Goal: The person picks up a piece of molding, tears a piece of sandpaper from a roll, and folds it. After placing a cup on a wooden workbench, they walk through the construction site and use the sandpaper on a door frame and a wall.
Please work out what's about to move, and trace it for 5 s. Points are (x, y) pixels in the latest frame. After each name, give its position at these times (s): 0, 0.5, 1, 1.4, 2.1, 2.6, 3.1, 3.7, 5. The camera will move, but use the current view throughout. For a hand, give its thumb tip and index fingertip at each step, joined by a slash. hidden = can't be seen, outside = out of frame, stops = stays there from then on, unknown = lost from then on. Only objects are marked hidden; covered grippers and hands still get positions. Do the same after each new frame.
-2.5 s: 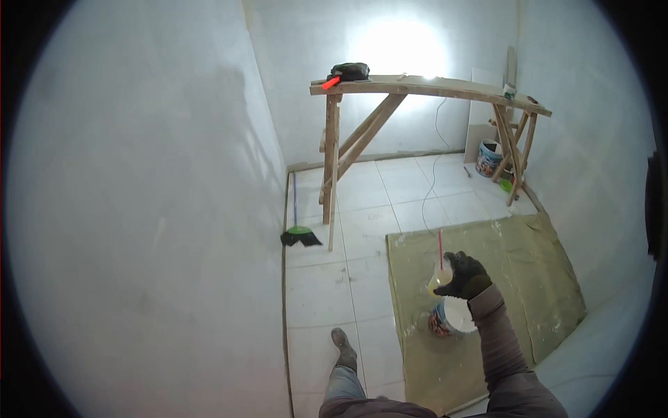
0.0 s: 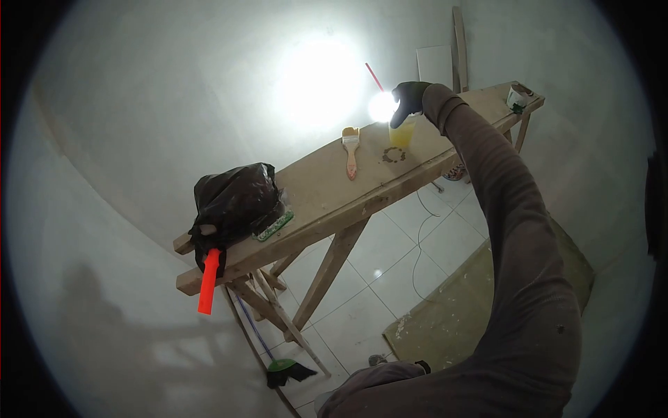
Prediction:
folded dark red sandpaper: hidden hidden hidden (345, 382) outside hidden hidden hidden hidden

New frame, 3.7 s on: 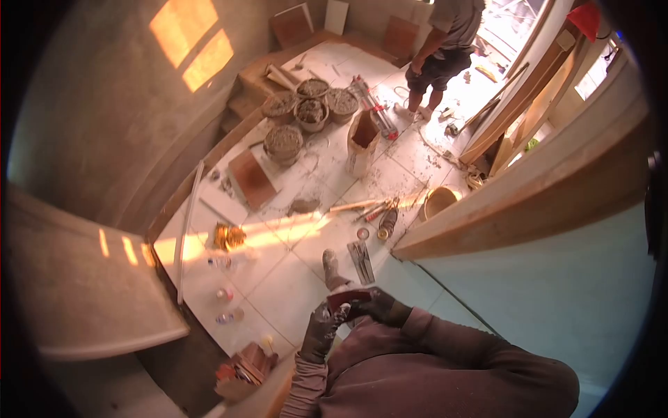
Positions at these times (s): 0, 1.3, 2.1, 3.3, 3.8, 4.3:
folded dark red sandpaper: (349, 302) (465, 108) (479, 86) (500, 48) (507, 44) (514, 44)
left hand: (345, 304)/(346, 294) (391, 80)/(394, 80) (441, 50)/(442, 56) (476, 26)/(477, 29) (482, 18)/(482, 20) (489, 21)/(488, 23)
right hand: (350, 304)/(340, 302) (466, 107)/(466, 112) (478, 88)/(478, 85) (499, 48)/(500, 47) (505, 43)/(507, 44) (512, 44)/(514, 44)

